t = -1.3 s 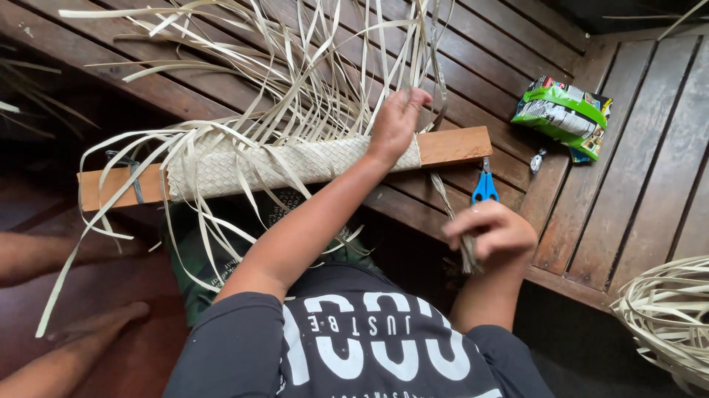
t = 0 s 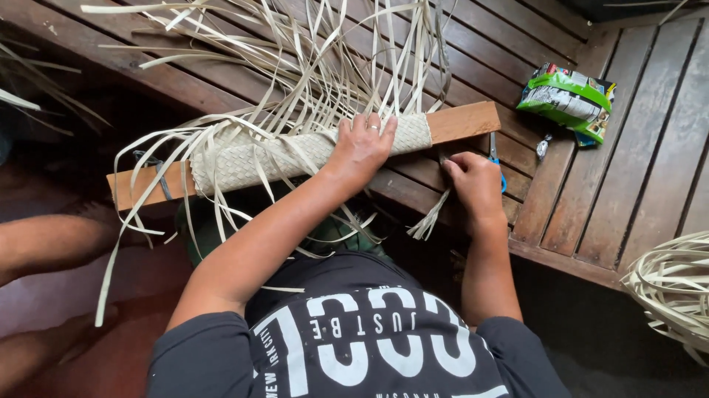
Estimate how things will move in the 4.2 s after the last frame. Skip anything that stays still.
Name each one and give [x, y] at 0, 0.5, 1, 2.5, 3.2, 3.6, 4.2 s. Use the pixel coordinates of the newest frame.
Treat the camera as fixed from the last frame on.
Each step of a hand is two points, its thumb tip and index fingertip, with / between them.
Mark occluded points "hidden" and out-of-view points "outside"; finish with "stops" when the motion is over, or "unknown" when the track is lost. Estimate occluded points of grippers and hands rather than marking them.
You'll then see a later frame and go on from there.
wooden slat clamp wrapped in woven palm mat: [305, 155] [305, 153] [306, 151] [331, 146] [343, 155] [349, 164] [338, 166]
narrow bundle of dried palm strips: [445, 188] [501, 180] [613, 149] [424, 173] stops
left hand: [379, 132]/[393, 119] [371, 144]/[392, 120] [359, 157]/[391, 108] [122, 175]/[111, 187] [197, 227]/[197, 218] [187, 230]/[191, 203] [204, 218]/[196, 199]
right hand: [444, 163]/[451, 159] [494, 161]/[497, 161] [701, 161]/[684, 164] [398, 150]/[389, 115] [412, 151]/[398, 113] [248, 140]/[230, 131] [211, 195]/[197, 181]

